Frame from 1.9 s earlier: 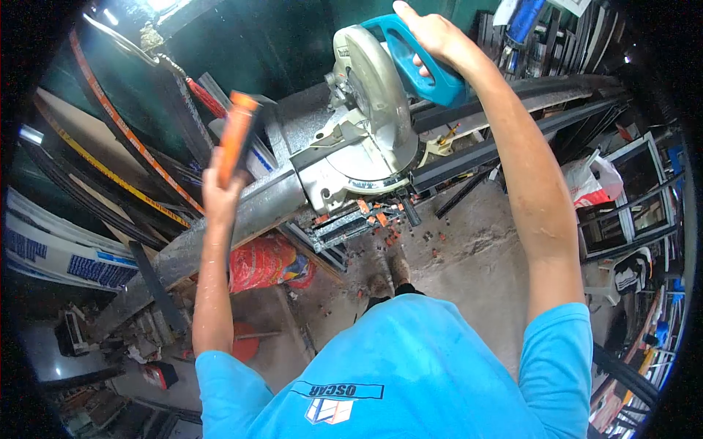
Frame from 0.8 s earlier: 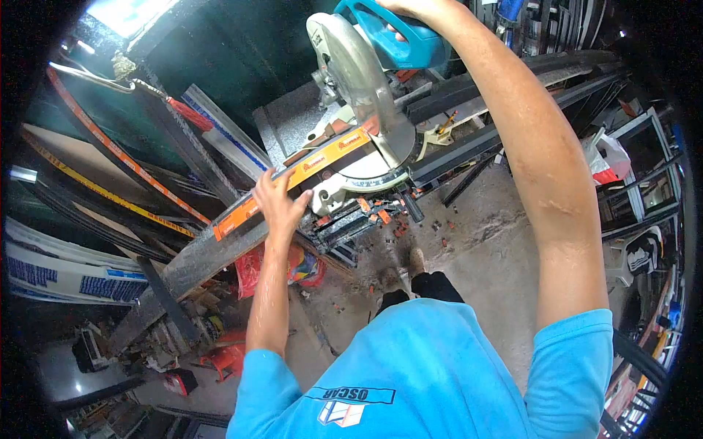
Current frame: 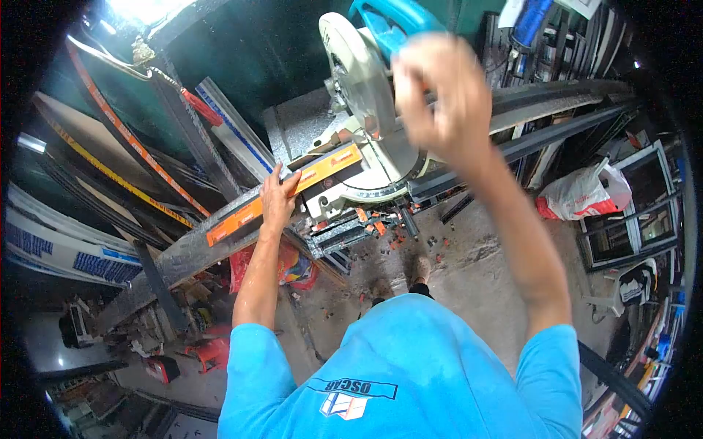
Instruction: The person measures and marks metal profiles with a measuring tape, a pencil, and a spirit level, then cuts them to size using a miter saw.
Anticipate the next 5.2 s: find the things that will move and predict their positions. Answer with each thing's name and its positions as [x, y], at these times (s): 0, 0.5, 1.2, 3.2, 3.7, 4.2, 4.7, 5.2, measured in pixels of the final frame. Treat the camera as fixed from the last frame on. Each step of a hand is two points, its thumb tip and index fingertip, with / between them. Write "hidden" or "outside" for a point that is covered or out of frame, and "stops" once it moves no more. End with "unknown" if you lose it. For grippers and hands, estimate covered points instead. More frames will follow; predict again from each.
dark metal profile with orange film: [283, 193] [280, 209] [298, 183] hidden hidden hidden [294, 183] [294, 183]
miter saw with teal handle: [365, 75] [365, 75] [365, 75] hidden hidden hidden [373, 110] [371, 116]
left hand: [292, 194]/[299, 170] [284, 215]/[291, 191] [307, 186]/[316, 164] unknown
right hand: [408, 67]/[403, 65] [357, 172]/[366, 176] [389, 55]/[383, 42] unknown

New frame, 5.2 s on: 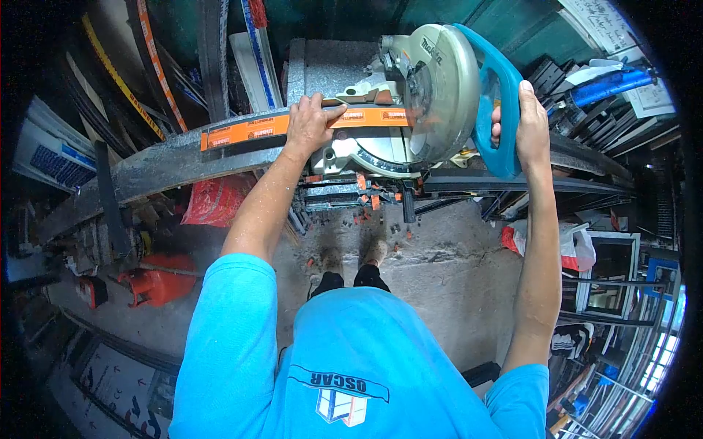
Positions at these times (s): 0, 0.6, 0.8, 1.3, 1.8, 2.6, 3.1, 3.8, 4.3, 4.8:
dark metal profile with orange film: [306, 123] [307, 121] [306, 122] [306, 123] [306, 122] [305, 122] [306, 122] [275, 163] [319, 177] [131, 189]
miter saw with teal handle: [442, 93] [444, 94] [443, 93] [443, 95] [442, 93] [441, 95] [441, 97] [458, 69] [450, 50] [437, 35]
left hand: [328, 122]/[346, 108] [326, 122]/[346, 108] [326, 123]/[346, 108] [329, 123]/[345, 109] [330, 121]/[346, 108] [327, 124]/[345, 108] [328, 124]/[345, 109] [284, 159]/[279, 136] [326, 167]/[316, 154] [99, 204]/[119, 178]
right hand: [530, 81]/[500, 107] [527, 85]/[502, 100] [528, 85]/[502, 100] [528, 86]/[501, 102] [527, 87]/[502, 106] [526, 91]/[500, 105] [524, 93]/[498, 106] [523, 14]/[524, 28] [481, 22]/[495, 9] [506, 6]/outside

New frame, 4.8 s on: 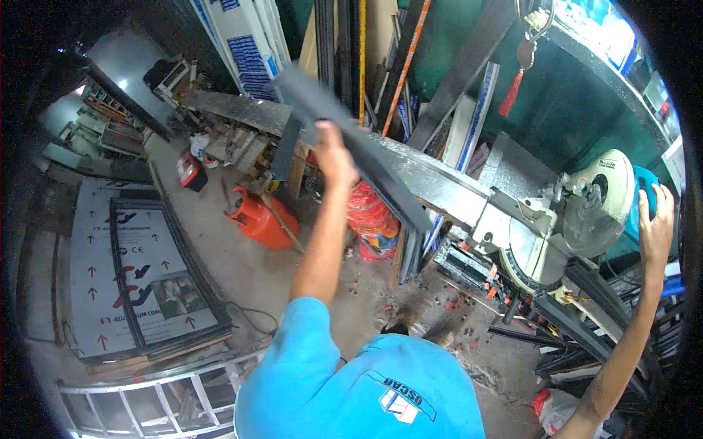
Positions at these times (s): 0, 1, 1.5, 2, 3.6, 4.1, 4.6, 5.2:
dark metal profile with orange film: [351, 145] [331, 148] stops
dark metal profile with orange film: [287, 145] [287, 145] [289, 133] [208, 190] [489, 211] [490, 208] stops
miter saw with teal handle: [601, 198] [600, 202] [599, 199] [598, 197] [613, 219] stops
left hand: [319, 129]/[345, 128] [342, 162]/[347, 162] [281, 163]/[271, 165] [202, 193]/[212, 188] [496, 229]/[510, 212] unknown

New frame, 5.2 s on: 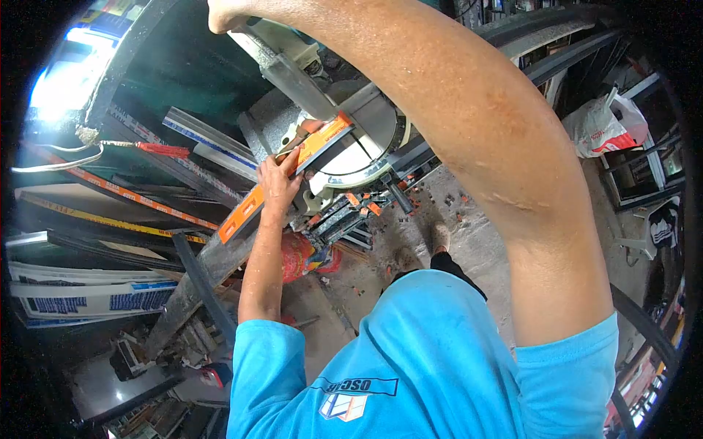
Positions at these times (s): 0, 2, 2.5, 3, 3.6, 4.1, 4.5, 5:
miter saw with teal handle: [283, 68] hidden hidden hidden [303, 105] [305, 107] stops

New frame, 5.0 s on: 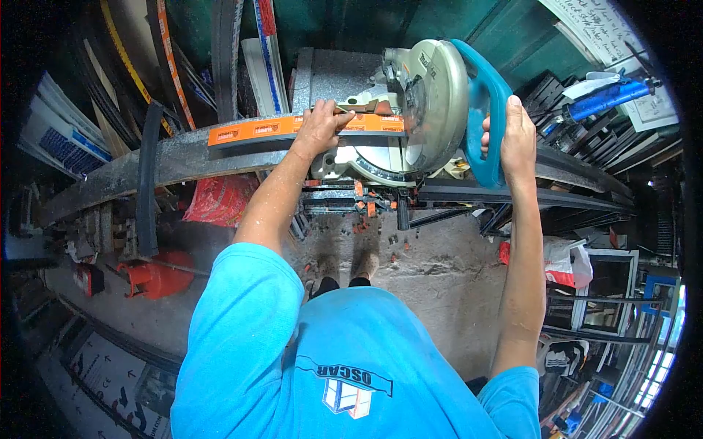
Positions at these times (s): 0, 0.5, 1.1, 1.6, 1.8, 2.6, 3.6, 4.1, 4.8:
dark metal profile with orange film: [308, 126] [308, 126] [309, 126] [308, 126] [303, 131] [245, 151] [305, 132] [317, 131] [323, 127]
miter saw with teal handle: [436, 104] [435, 106] [436, 106] [440, 98] [445, 83] [450, 73] stops
left hand: [334, 136]/[353, 114] [334, 136]/[353, 115] [335, 138]/[353, 114] [335, 136]/[354, 114] [325, 137]/[343, 119] [205, 117]/[207, 114] [261, 137]/[266, 135] [330, 138]/[352, 118] [333, 134]/[355, 116]
right hand: [515, 96]/[492, 112] [514, 100]/[491, 114] [513, 103]/[490, 114] [519, 71]/[496, 92] [512, 32]/[499, 70] [514, 8]/[499, 34] outside/[490, 21] outside/[497, 15] [510, 8]/[494, 5]

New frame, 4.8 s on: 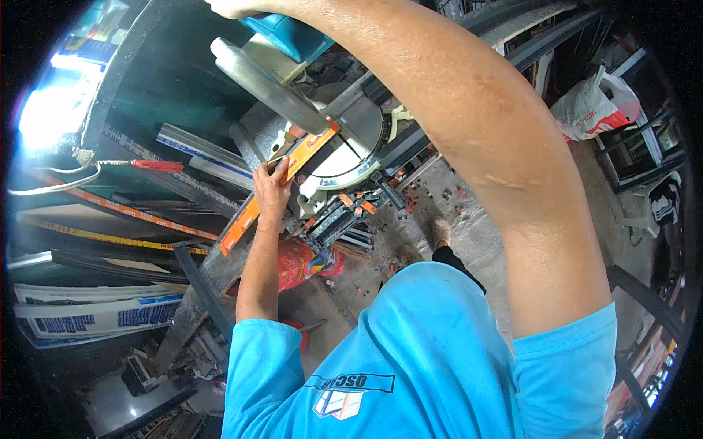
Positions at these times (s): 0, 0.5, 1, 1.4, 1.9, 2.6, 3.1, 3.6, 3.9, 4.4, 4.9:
miter saw with teal handle: [268, 83] [269, 85] [272, 85] [273, 86] [269, 86] [271, 93] [289, 113] stops
right hand: outside/[223, 3] [238, 9]/[245, 7] [229, 14]/[226, 9] [226, 17]/[225, 10] [233, 15]/[229, 19] [270, 43]/[282, 33] [302, 39]/[323, 68] [305, 39]/[323, 67] [304, 40]/[323, 69] [308, 42]/[327, 71] [310, 44]/[327, 72]

